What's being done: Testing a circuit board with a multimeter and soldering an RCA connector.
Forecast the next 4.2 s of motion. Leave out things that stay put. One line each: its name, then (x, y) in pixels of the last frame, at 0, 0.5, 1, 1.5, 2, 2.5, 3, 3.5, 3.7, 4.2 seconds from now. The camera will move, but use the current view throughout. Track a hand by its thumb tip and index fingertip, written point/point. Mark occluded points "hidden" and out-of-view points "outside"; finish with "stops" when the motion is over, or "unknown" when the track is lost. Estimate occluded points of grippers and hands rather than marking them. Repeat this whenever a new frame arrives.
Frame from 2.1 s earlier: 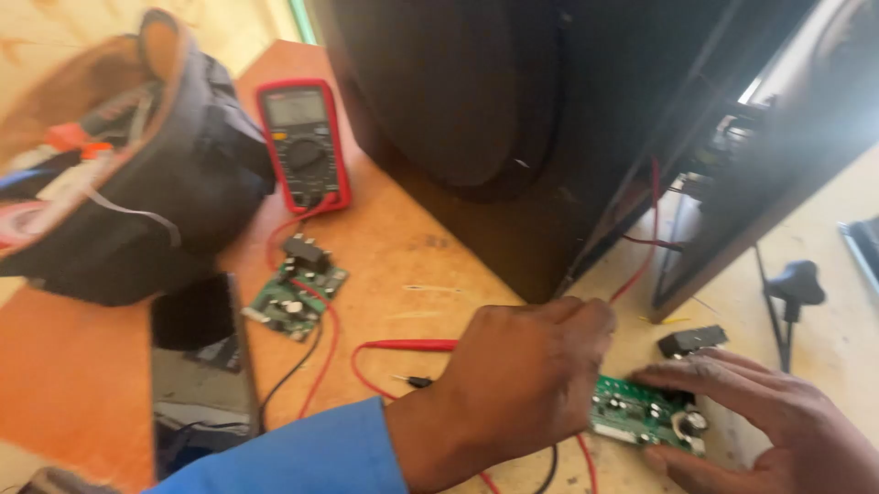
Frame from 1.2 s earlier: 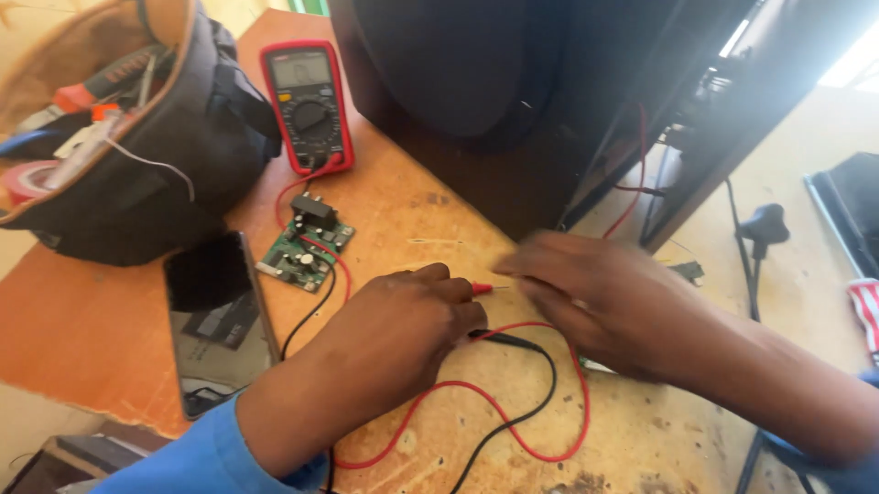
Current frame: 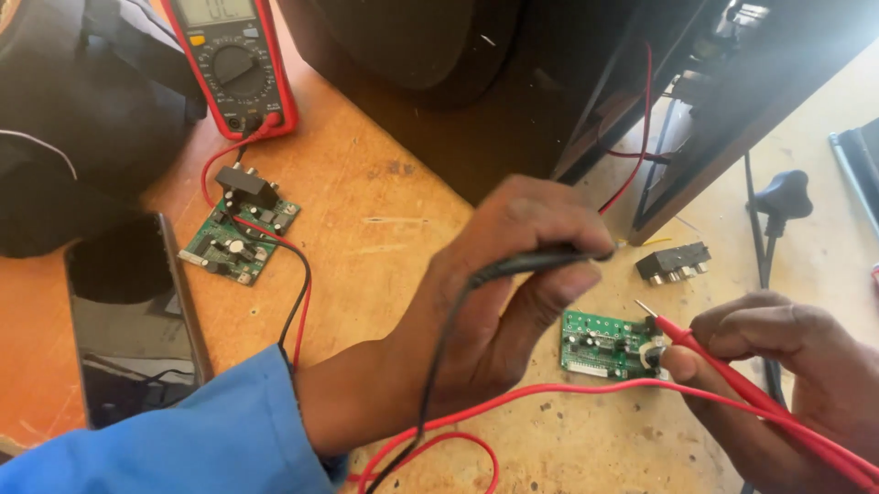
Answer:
red test probe: (717, 368) (735, 377) (678, 359) (656, 348) (668, 345) (725, 404) (706, 358) (747, 331) (740, 335) (736, 340)
black test probe: (543, 259) (567, 313) (564, 319) (559, 327) (546, 317) (552, 327) (541, 309) (567, 303) (573, 309) (571, 314)
left hand: (580, 272)/(599, 241) (599, 324)/(613, 310) (589, 325)/(611, 305) (596, 330)/(601, 321) (590, 318)/(580, 316) (589, 324)/(597, 310) (576, 305)/(577, 305) (601, 307)/(600, 303) (604, 316)/(608, 306) (597, 322)/(607, 309)
right hand: (666, 359)/(712, 343) (645, 400)/(643, 313) (636, 386)/(602, 322) (621, 379)/(595, 317) (622, 385)/(603, 315) (697, 424)/(662, 399) (666, 370)/(635, 305) (705, 320)/(685, 303) (692, 320)/(667, 314) (681, 328)/(663, 313)

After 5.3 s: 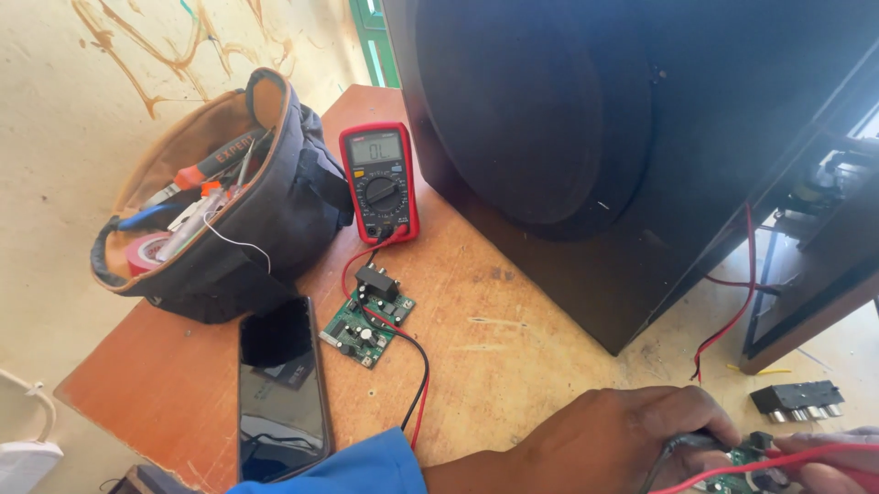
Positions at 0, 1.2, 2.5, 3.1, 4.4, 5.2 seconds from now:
red digital multimeter: (380, 184) (374, 169) (559, 357) (495, 319) stops
red test probe: hidden (696, 428) outside outside outside outside
black test probe: (687, 440) (378, 194) (541, 457) (507, 412) (667, 458) (662, 435)
left hand: (722, 461)/(723, 438) (392, 161)/(353, 175) (595, 415)/(524, 402) (558, 356)/(474, 348) (717, 449)/(733, 435) (713, 439)/(713, 412)
right hand: (798, 451)/(779, 446) (696, 461)/(633, 404) (823, 490)/(769, 433) outside/(748, 433) outside/(786, 444) (827, 470)/(820, 427)

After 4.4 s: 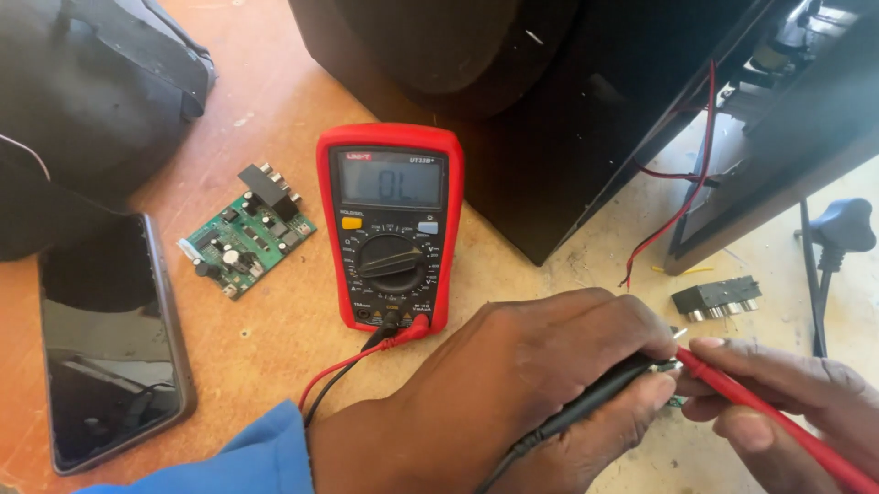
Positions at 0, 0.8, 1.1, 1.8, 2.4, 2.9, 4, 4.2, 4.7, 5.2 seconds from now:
red test probe: (755, 405) (784, 367) (784, 371) (771, 370) (784, 356) (798, 353) (748, 370) (746, 379) (780, 365) (748, 398)
black test probe: (597, 394) (593, 365) (604, 358) (607, 362) (615, 362) (621, 383) hidden hidden (660, 374) (267, 235)
left hand: (660, 383)/(673, 359) (653, 367)/(652, 333) (647, 374)/(642, 344) (639, 374)/(636, 350) (636, 375)/(643, 354) (645, 384)/(640, 361) (647, 393)/(665, 375) (639, 385)/(652, 383) (654, 429)/(703, 378) (340, 211)/(284, 121)
right hand: (732, 421)/(699, 345) (735, 367)/(731, 326) (724, 363)/(713, 335) (715, 364)/(709, 333) (711, 346)/(704, 334) (733, 343)/(720, 329) (698, 374)/(672, 343) (686, 373)/(669, 345) (718, 360)/(699, 321) (703, 398)/(673, 331)

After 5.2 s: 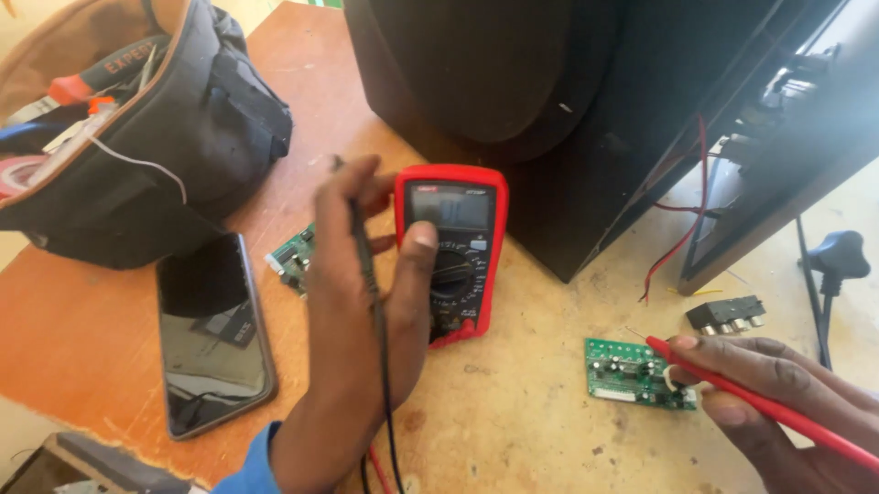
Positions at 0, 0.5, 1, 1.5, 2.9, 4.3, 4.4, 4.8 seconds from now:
red test probe: (749, 395) (765, 389) (760, 377) (761, 390) (760, 385) (757, 372) (757, 371) (774, 381)
black test probe: (361, 244) (361, 240) (333, 247) (598, 414) (618, 412) (620, 407) (618, 409) (647, 473)
left hand: (418, 227)/(376, 163) (413, 244)/(410, 187) (384, 217)/(356, 174) (627, 421)/(642, 375) (648, 418)/(641, 387) (640, 412)/(648, 384) (641, 413)/(649, 385) (684, 465)/(682, 425)
right hand: (710, 395)/(683, 340) (719, 382)/(693, 331) (713, 367)/(691, 324) (711, 377)/(694, 337) (708, 378)/(695, 365) (708, 365)/(692, 362) (709, 364)/(692, 371) (755, 387)/(707, 333)

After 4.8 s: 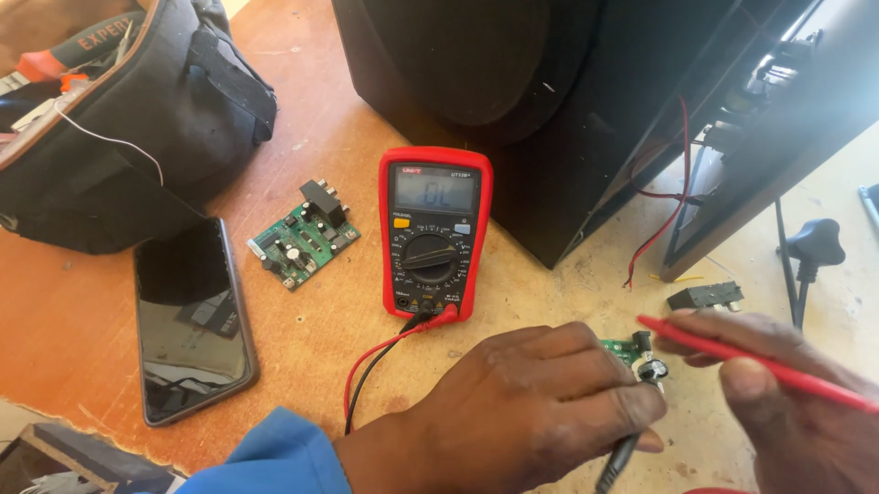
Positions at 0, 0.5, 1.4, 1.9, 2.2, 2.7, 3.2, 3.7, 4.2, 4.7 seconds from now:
red test probe: (749, 362) (771, 406) (597, 360) (602, 366) stops
black test probe: (622, 450) (698, 459) (775, 376) (754, 381) (749, 379) (752, 375) (742, 375) (748, 373) stops
left hand: (658, 442)/(657, 403) (669, 375)/(686, 368) (615, 373)/(614, 351) (598, 378)/(614, 355) (598, 378)/(617, 359) (590, 378)/(607, 365) (617, 377)/(608, 370) stops
right hand: (729, 368)/(686, 317) (729, 414)/(674, 335) (727, 370)/(723, 341) (687, 366)/(680, 349) (686, 366)/(677, 349) (685, 361)/(676, 351) (685, 369)/(677, 353) (680, 355)/(673, 353) (688, 353)/(673, 355) (698, 356)/(682, 352)

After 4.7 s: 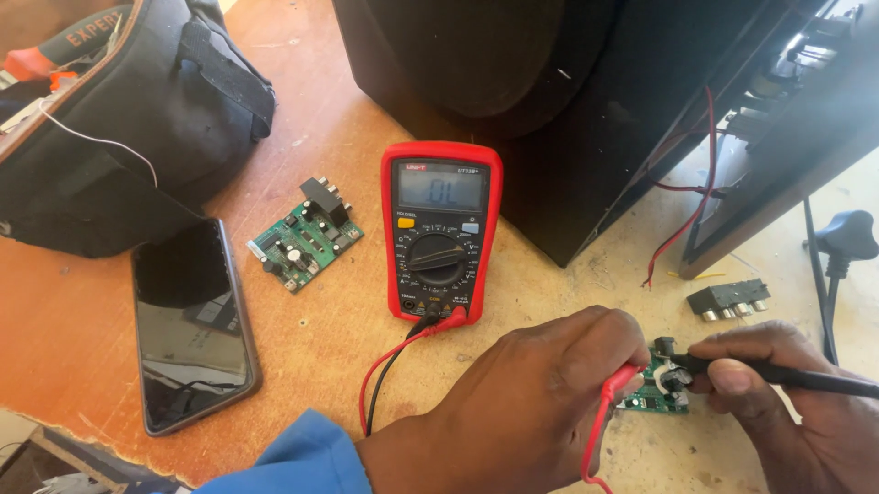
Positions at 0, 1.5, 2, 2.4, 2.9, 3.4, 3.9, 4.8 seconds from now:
red test probe: (621, 376) (597, 414) (603, 406) (602, 395) (602, 392) (600, 384) (598, 381) (616, 426)
black test probe: (776, 373) (788, 413) (757, 431) (745, 419) (745, 415) (759, 423) (761, 426) (785, 431)
left hand: (630, 387)/(626, 374) (615, 407)/(609, 401) (618, 405)/(606, 394) (613, 407)/(606, 387) (610, 404)/(605, 386) (621, 389)/(611, 382) (621, 391)/(610, 379) (644, 432)/(629, 414)
right hand: (718, 359)/(700, 353) (741, 406)/(706, 372) (694, 429)/(666, 389) (684, 416)/(662, 397) (685, 409)/(663, 394) (678, 414)/(661, 394) (679, 418)/(661, 390) (715, 419)/(691, 405)

